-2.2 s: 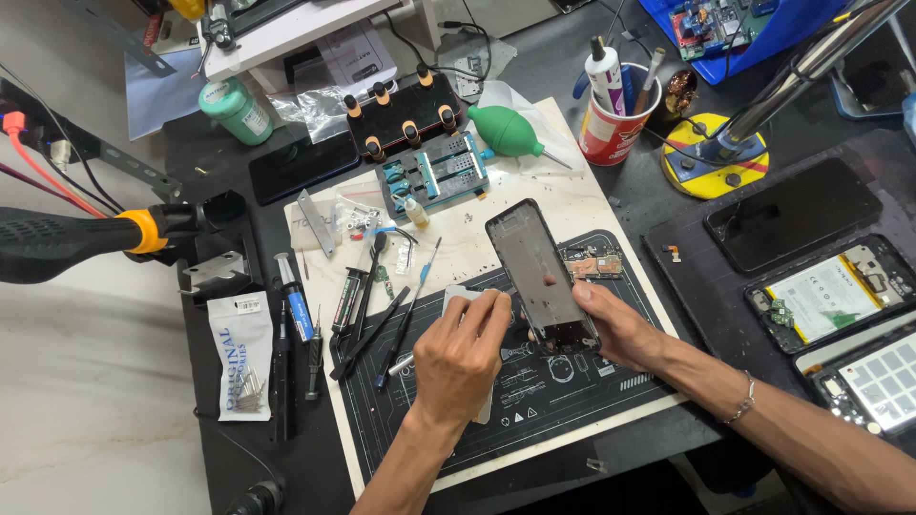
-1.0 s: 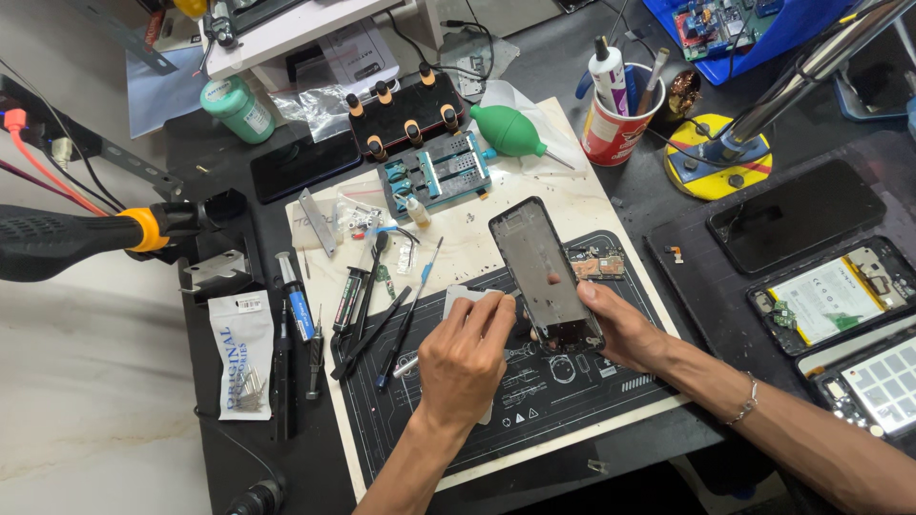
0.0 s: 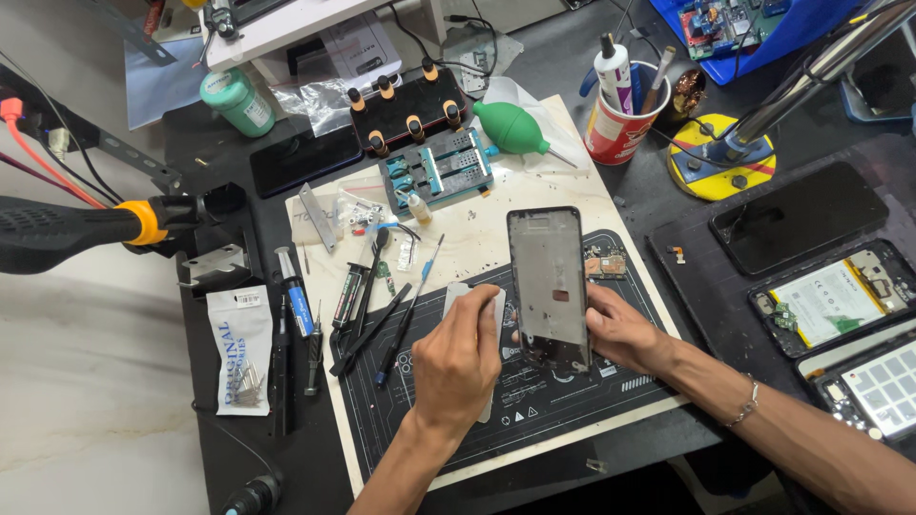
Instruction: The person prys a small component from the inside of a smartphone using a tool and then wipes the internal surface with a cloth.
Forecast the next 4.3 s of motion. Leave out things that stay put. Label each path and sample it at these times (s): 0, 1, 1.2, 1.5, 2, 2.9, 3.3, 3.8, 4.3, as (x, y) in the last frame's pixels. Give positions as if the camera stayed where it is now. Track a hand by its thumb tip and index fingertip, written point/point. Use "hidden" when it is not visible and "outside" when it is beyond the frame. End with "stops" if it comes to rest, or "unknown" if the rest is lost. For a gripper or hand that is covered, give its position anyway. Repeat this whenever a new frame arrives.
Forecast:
black smartphone frame with grey inner plate: (548, 288) (542, 299) (545, 296) (544, 300) stops
left hand: (491, 300)/(491, 288) (505, 307)/(501, 309) (507, 314)/(505, 296) (507, 314)/(505, 303) (508, 319)/(503, 300) (502, 311)/(500, 300) (505, 310)/(501, 303) (499, 300)/(500, 304) (503, 312)/(501, 300)
right hand: (594, 316)/(542, 293) (585, 323)/(543, 304) (586, 320)/(547, 297) (583, 326)/(545, 304) (586, 316)/(544, 298) (582, 323)/(545, 303) stops

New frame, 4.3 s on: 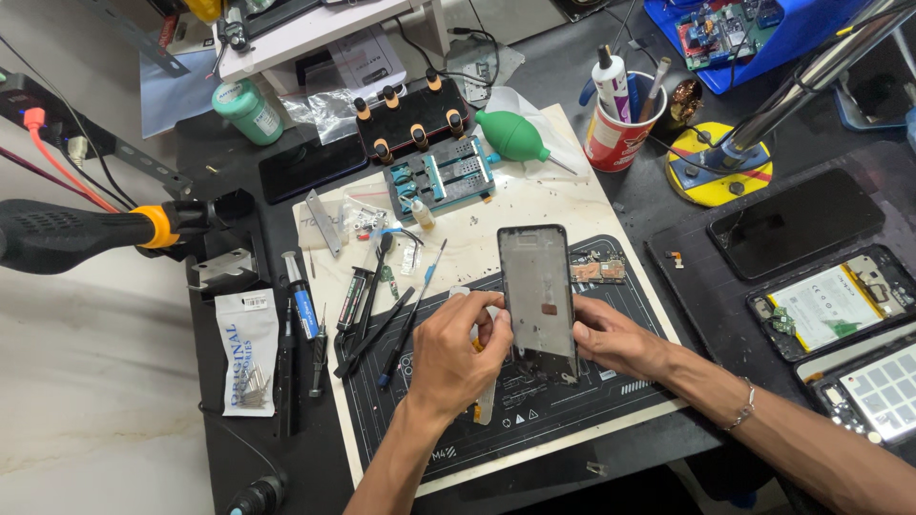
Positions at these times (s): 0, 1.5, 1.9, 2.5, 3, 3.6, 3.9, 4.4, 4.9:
left hand: (503, 315)/(501, 302) (505, 310)/(503, 304) (504, 305)/(503, 307) (498, 300)/(497, 297) (501, 310)/(495, 308) (481, 296)/(477, 283) (504, 305)/(498, 295) (502, 305)/(496, 305) (492, 300)/(490, 297)
right hand: (578, 327)/(540, 306) (578, 340)/(536, 315) (579, 337)/(537, 310) (578, 331)/(541, 307) (572, 348)/(527, 312) (576, 319)/(534, 302) (576, 315)/(537, 295) (568, 336)/(522, 301) (572, 321)/(528, 299)

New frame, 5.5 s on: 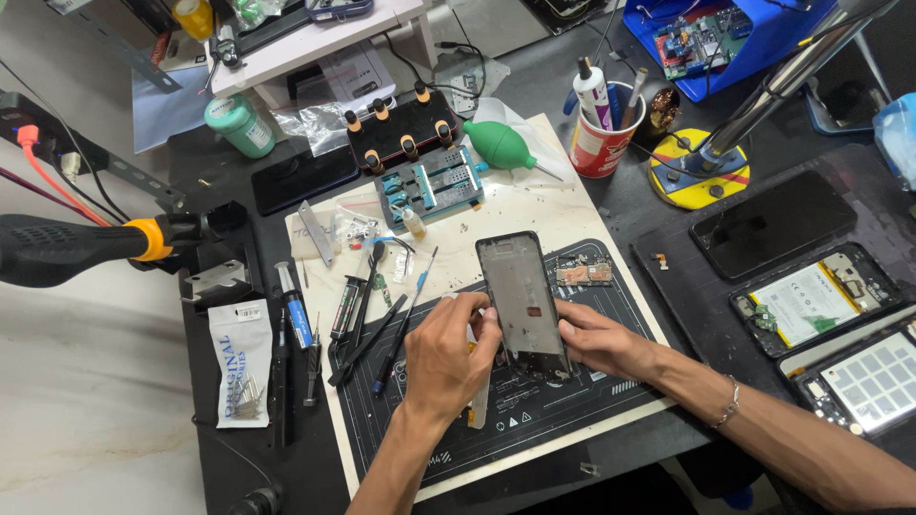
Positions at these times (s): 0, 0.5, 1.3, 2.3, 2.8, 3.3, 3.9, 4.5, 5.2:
right hand: (563, 328)/(525, 308) (562, 324)/(522, 304) (560, 324)/(516, 316) (556, 328)/(516, 309) (555, 323)/(519, 305) (559, 315)/(513, 306) (554, 344)/(516, 307) (555, 334)/(513, 311) (558, 332)/(519, 305)

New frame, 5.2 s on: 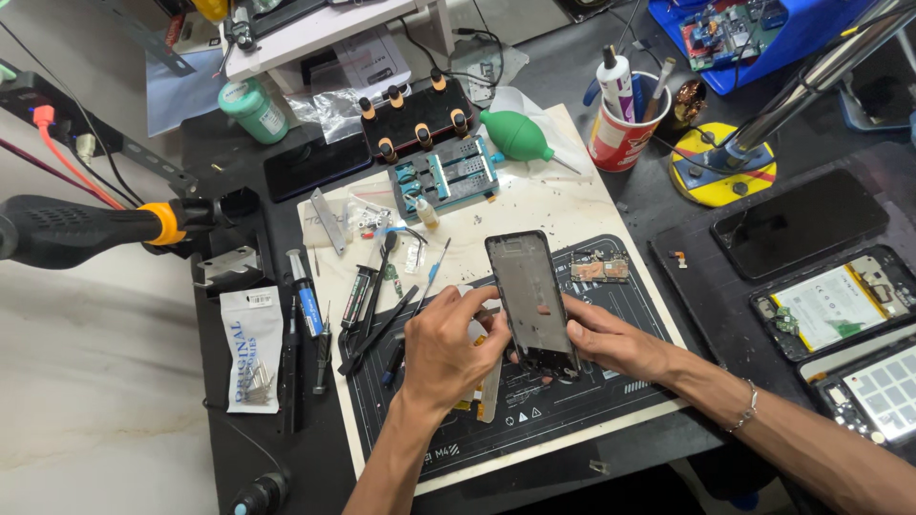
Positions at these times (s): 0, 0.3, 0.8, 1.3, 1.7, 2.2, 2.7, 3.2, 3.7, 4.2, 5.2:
left hand: (499, 317)/(496, 295) (495, 318)/(491, 301) (497, 311)/(491, 303) (500, 320)/(495, 300) (500, 314)/(494, 302) (494, 308)/(493, 300) (496, 305)/(490, 307) (494, 311)/(488, 312) (468, 290)/(456, 277) (499, 315)/(497, 303) (498, 314)/(492, 311)
right hand: (570, 326)/(530, 298) (564, 337)/(529, 304) (563, 333)/(523, 309) (572, 332)/(528, 306) (556, 350)/(535, 297) (575, 335)/(532, 302) (559, 350)/(531, 299) (573, 332)/(530, 307) (574, 325)/(529, 301) (568, 335)/(521, 306) (567, 343)/(526, 307)

